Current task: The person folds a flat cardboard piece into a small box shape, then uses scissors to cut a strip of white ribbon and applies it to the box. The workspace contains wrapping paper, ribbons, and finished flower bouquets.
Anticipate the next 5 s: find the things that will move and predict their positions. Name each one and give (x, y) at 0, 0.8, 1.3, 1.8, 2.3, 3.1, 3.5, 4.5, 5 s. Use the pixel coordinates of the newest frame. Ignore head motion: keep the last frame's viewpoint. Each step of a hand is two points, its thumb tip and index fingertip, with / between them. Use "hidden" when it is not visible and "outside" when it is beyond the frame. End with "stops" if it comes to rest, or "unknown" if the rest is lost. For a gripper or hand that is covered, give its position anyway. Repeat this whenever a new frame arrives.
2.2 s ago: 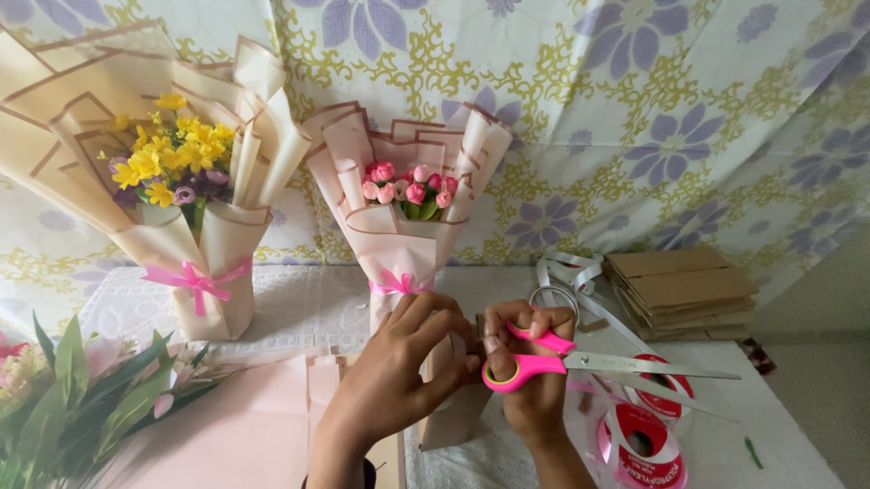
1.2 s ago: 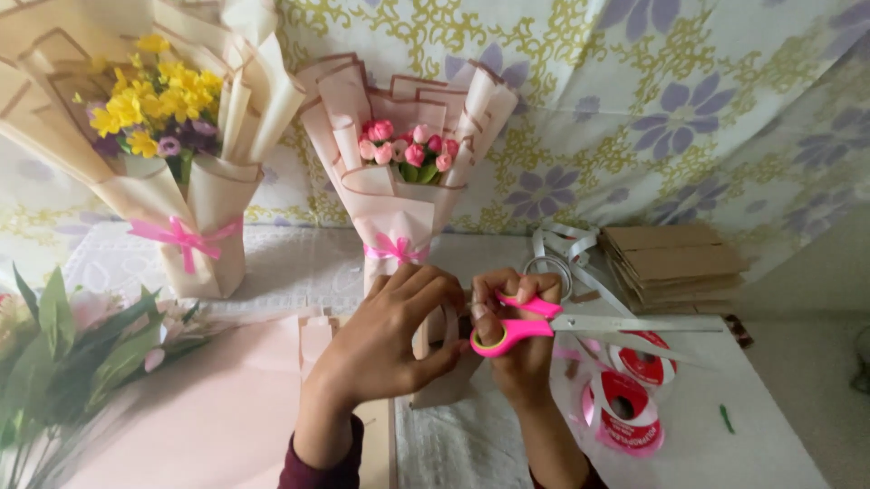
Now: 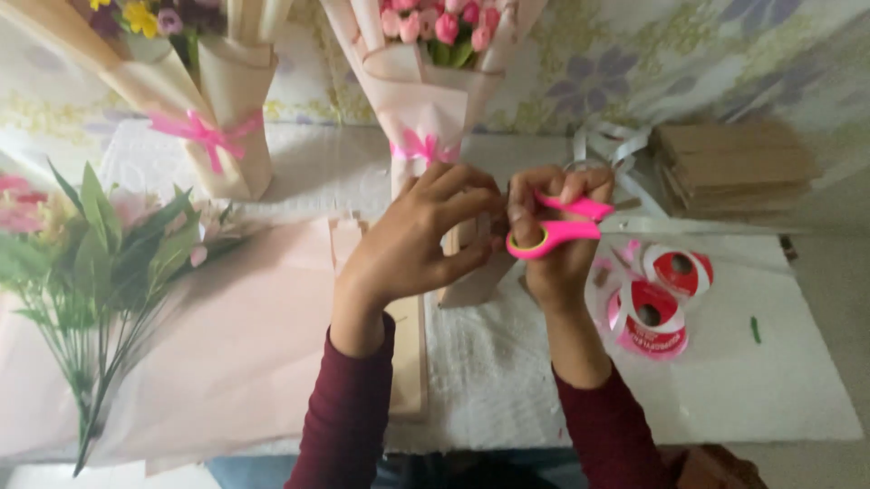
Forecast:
pink-handled scissors: (601, 221) (605, 213) (530, 209) (541, 189) (622, 223) (618, 230) (643, 212) (499, 303) (500, 341)
small brown cardboard box: (478, 255) (478, 249) (480, 237) (483, 204) stops
roll of clear tape: (465, 238) (446, 239) (436, 241) (441, 241) (457, 267) (474, 270) (479, 311) (451, 363) (448, 373)
left hand: (499, 243)/(505, 218) (489, 238)/(496, 213) (468, 227)/(478, 204) (474, 227)/(479, 203) (495, 254)/(502, 227) (511, 285)/(514, 225) (515, 308)/(516, 253) (461, 351)/(466, 293) (464, 362)/(475, 303)
right hand: (518, 206)/(571, 202) (507, 199)/(570, 185) (481, 247)/(530, 195) (490, 222)/(529, 165) (519, 237)/(567, 193) (525, 214)/(575, 206) (532, 230)/(593, 216) (488, 364)/(499, 311) (523, 388)/(502, 369)

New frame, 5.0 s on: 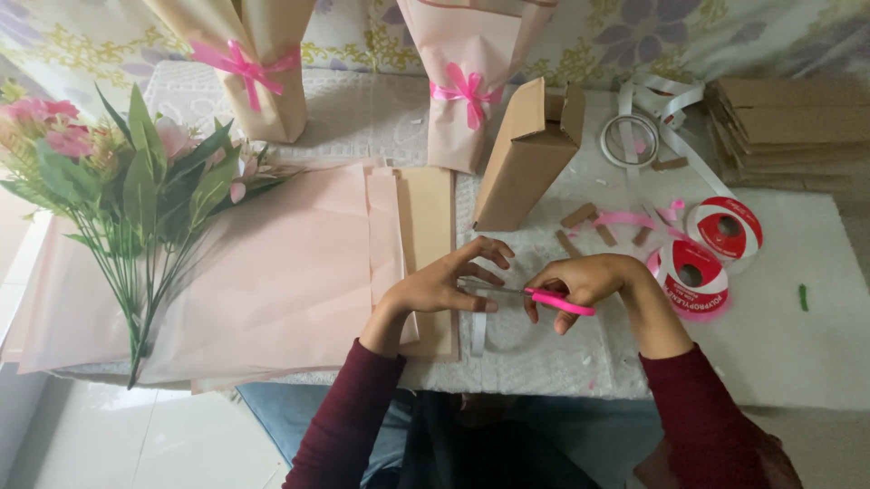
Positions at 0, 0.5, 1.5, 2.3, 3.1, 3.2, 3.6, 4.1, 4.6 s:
pink-handled scissors: (533, 293) (535, 290) (536, 290) (537, 270) (513, 242) (512, 242) (525, 244) (539, 241) (563, 241)
roll of clear tape: (480, 319) (482, 316) (485, 302) (476, 295) stops
left hand: (497, 309)/(510, 252) (494, 314)/(507, 264) (495, 302)/(500, 224) (493, 282)/(476, 210) (499, 296)/(470, 212) (502, 299)/(473, 215) (503, 307)/(476, 222) (504, 313)/(498, 238) (498, 293)/(488, 231)
right hand: (555, 339)/(533, 321) (558, 330)/(540, 320) (548, 328)/(536, 325) (547, 306)/(537, 301) (492, 272)/(489, 261) (492, 270)/(489, 261) (499, 269)/(497, 263) (506, 264)/(504, 257) (518, 255)/(516, 252)

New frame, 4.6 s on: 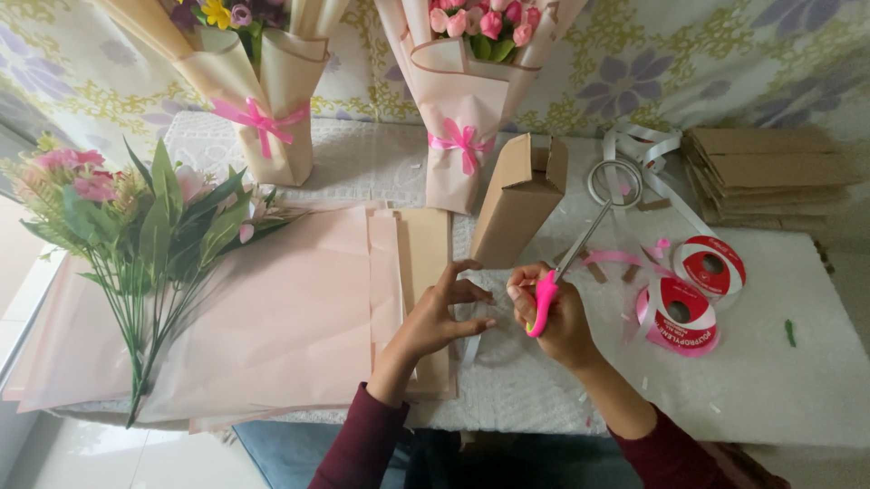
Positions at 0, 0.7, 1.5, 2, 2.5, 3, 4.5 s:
pink-handled scissors: (553, 278) (530, 257) (539, 332) (534, 329) (546, 323) (534, 318) (527, 316)
roll of clear tape: (474, 330) (469, 338) (469, 334) (466, 335) (466, 331) (464, 320) (437, 316)
left hand: (492, 329)/(482, 269) (495, 346)/(498, 278) (490, 349)/(490, 263) (489, 354)/(492, 266) (487, 353)/(486, 263) (481, 328)/(459, 241) (525, 292)/(537, 212)
right hand: (511, 291)/(509, 289) (498, 280)/(499, 270) (548, 380)/(541, 362) (540, 374)/(539, 363) (554, 367)/(549, 345) (560, 338)/(562, 319) (543, 223)/(535, 204)

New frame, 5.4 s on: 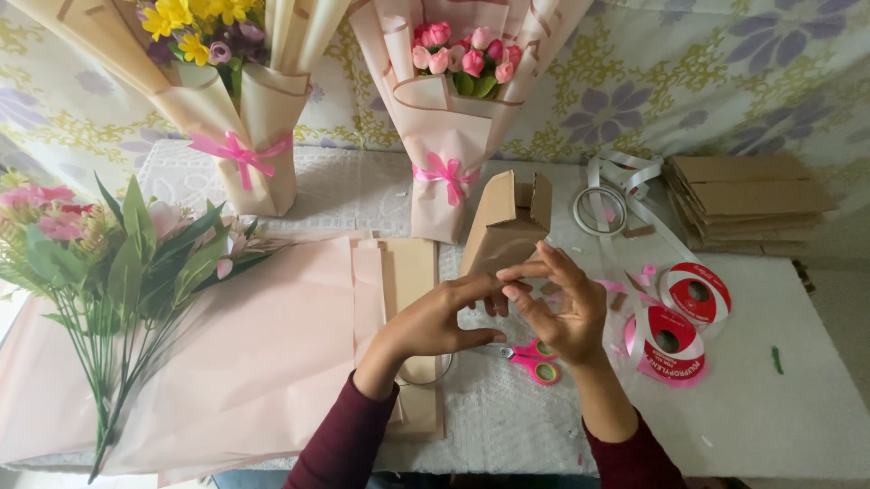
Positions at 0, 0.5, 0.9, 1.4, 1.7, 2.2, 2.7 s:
left hand: (500, 342)/(518, 298) (493, 325)/(509, 275) (500, 303)/(497, 285) (475, 262)/(481, 264) (478, 265)/(482, 273) (477, 265)/(482, 269) (475, 273)/(479, 266)
right hand: (504, 290)/(539, 238) (505, 293)/(547, 252) (497, 288)/(544, 246) (535, 294)/(546, 273) (502, 306)/(502, 278) (485, 316)/(488, 276) (512, 296)/(503, 277)

